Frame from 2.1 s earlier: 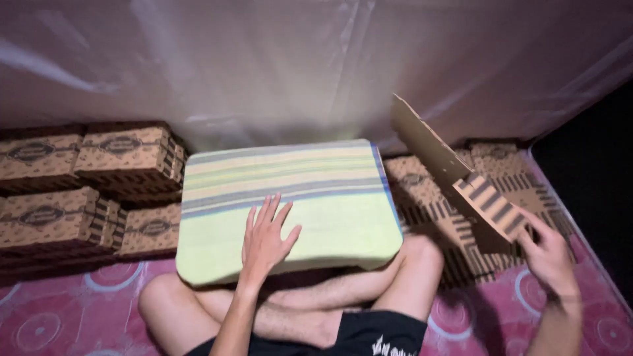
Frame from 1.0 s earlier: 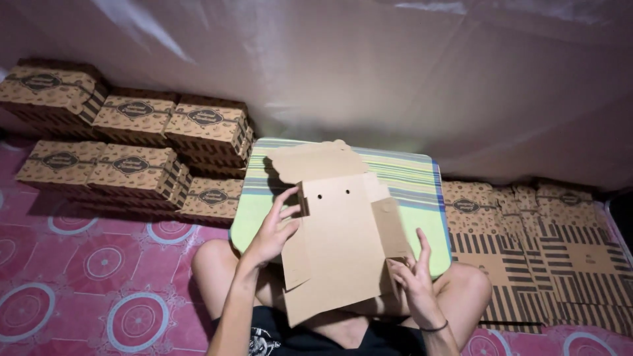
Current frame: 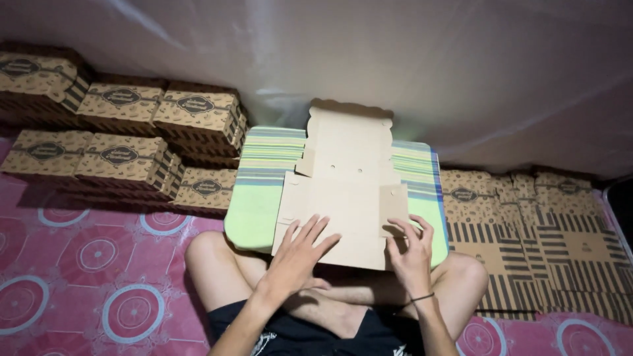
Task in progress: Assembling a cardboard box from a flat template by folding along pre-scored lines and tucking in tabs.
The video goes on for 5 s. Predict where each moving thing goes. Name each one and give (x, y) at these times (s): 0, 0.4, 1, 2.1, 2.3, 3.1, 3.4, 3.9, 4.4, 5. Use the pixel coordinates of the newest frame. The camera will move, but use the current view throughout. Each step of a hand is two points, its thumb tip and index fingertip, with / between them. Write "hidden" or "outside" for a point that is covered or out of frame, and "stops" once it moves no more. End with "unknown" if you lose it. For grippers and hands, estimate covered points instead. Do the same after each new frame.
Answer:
printed cardboard box template: (346, 188) (342, 188) (341, 180) (339, 179) (336, 182) (335, 185) (334, 185) (335, 182) (342, 184) (346, 187)
left hand: (326, 289)/(338, 233) (313, 255)/(317, 241) (329, 221)/(332, 207) (355, 234)/(353, 223) (357, 222)/(353, 225) (353, 222)/(357, 231) (354, 219)/(357, 221) (362, 222)/(365, 231) (333, 218)/(335, 221) (296, 221)/(305, 224)
right hand: (389, 242)/(391, 223) (372, 267)/(366, 245) (382, 224)/(374, 214) (366, 225)/(357, 228) (364, 229)/(356, 230) (367, 231)/(365, 229) (370, 228)/(368, 227) (376, 230)/(376, 228) (403, 235)/(402, 228) (412, 238)/(403, 231)

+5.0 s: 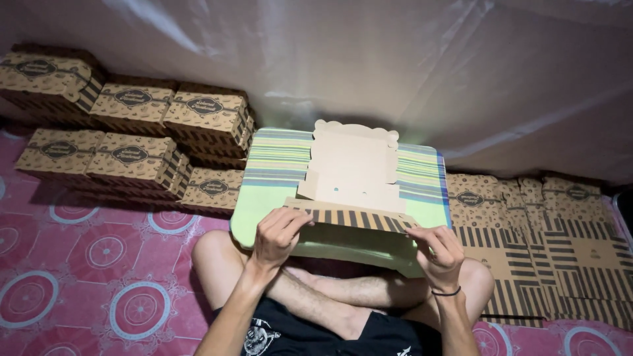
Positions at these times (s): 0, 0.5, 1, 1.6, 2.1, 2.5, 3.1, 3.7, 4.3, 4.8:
left hand: (303, 217)/(311, 221) (284, 223)/(291, 224) (328, 225)/(335, 225) (354, 234)/(357, 229) (339, 228)/(336, 227) (338, 235)/(335, 234) (319, 208)/(312, 205) (312, 221)/(310, 212) (312, 194)/(295, 213) (310, 193)/(313, 167)
right hand: (417, 236)/(409, 230) (420, 245)/(414, 235) (408, 241)/(404, 233) (377, 244)/(366, 232) (377, 238)/(373, 231) (391, 239)/(387, 236) (409, 209)/(412, 205) (386, 225)/(387, 206) (388, 201)/(391, 201) (378, 200)/(403, 181)

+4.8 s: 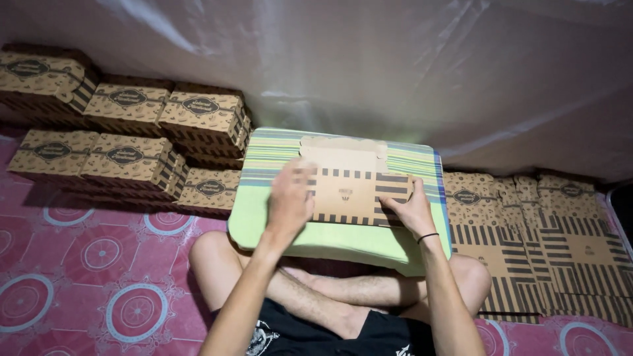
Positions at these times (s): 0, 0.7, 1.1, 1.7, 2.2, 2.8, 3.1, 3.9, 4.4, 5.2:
left hand: (308, 193)/(310, 167) (350, 213)/(349, 188) (354, 214)/(350, 185) (356, 205)/(353, 195) (348, 205)/(352, 213) (351, 206)/(357, 213) (367, 209)/(373, 218) (348, 206)/(348, 210) (321, 200)/(325, 202) (301, 199)/(305, 203)
right hand: (376, 199)/(400, 180) (355, 211)/(357, 186) (355, 212)/(356, 186) (363, 212)/(361, 202) (372, 209)/(365, 208) (388, 210)/(379, 210) (388, 213)/(376, 213) (405, 221)/(395, 210) (421, 216)/(409, 209) (421, 215)/(406, 214)

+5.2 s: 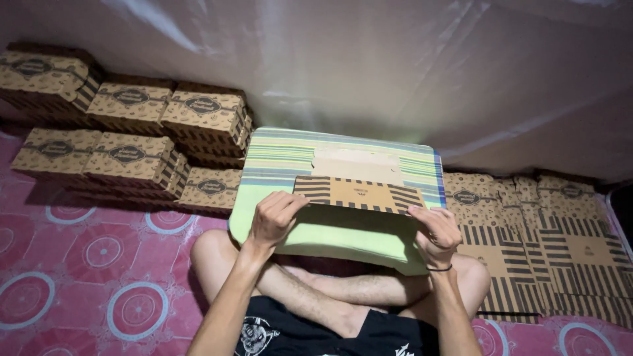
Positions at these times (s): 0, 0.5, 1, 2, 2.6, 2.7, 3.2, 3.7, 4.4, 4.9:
printed cardboard box template: (357, 184) (347, 182) (354, 186) (341, 187) (355, 190) (354, 189) (363, 191) (357, 189) (352, 188) (345, 197)
left hand: (302, 198)/(307, 202) (315, 202)/(323, 203) (350, 206)/(357, 213) (358, 207)/(361, 214) (315, 201)/(321, 206) (316, 202)/(321, 205) (305, 203)/(309, 208) (322, 208)/(323, 205) (338, 217)/(321, 206) (308, 198)/(308, 176)
right hand: (422, 214)/(407, 213) (396, 218)/(388, 212) (388, 212)/(378, 211) (380, 215)/(369, 213) (406, 219)/(396, 217) (404, 219)/(393, 217) (414, 226)/(402, 219) (398, 232)/(393, 219) (375, 234)/(370, 225) (384, 217)/(398, 198)

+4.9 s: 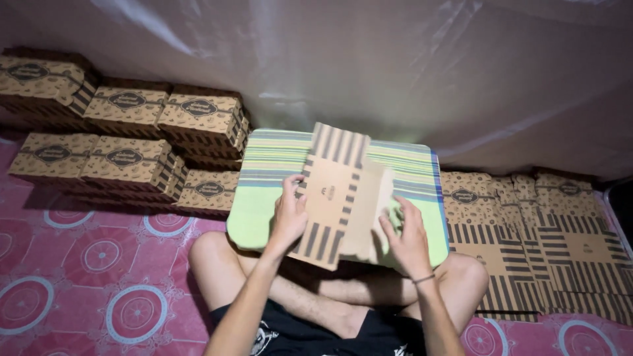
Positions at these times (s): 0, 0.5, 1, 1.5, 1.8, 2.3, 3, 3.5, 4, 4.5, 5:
printed cardboard box template: (341, 198) (361, 199) (341, 192) (344, 188) (343, 187) (340, 178) (339, 178) (339, 175) (339, 177) (344, 177) (344, 178)
left hand: (304, 199)/(304, 177) (344, 228)/(336, 193) (318, 161)/(311, 145) (349, 275)/(354, 229) (337, 244)/(341, 229) (328, 211)/(335, 208) (342, 212)/(349, 218) (342, 207)/(350, 210) (343, 213)/(358, 213) (324, 203)/(324, 208) (310, 207)/(313, 211)
right hand: (381, 217)/(394, 197) (401, 221)/(410, 204) (357, 282)/(365, 243) (369, 253)/(369, 243) (369, 251)/(373, 235) (368, 221)/(372, 209) (362, 219)/(354, 218) (381, 214)/(371, 212) (373, 213)/(369, 215) (379, 212)/(373, 214) (384, 212)/(377, 214)

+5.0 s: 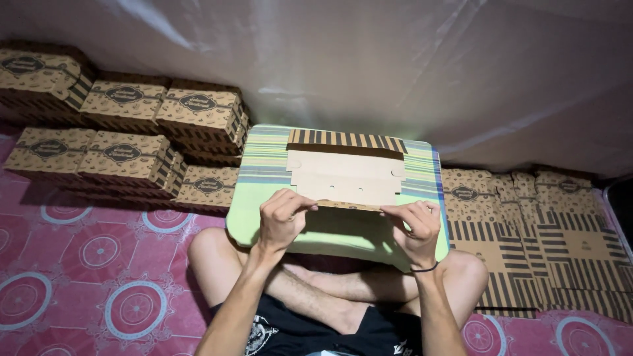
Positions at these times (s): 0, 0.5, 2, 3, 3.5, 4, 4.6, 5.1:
left hand: (312, 202)/(315, 205) (305, 205)/(306, 210) (336, 208)/(336, 209) (349, 188)/(351, 173) (348, 201)/(348, 177) (351, 203)/(347, 176) (350, 201)/(343, 192) (357, 202)/(360, 205)
right hand: (387, 208)/(380, 210) (390, 207)/(381, 213) (396, 214)/(385, 214) (376, 173)/(377, 163) (350, 200)/(354, 177) (352, 200)/(353, 176) (361, 207)/(363, 194) (378, 209)/(370, 209)

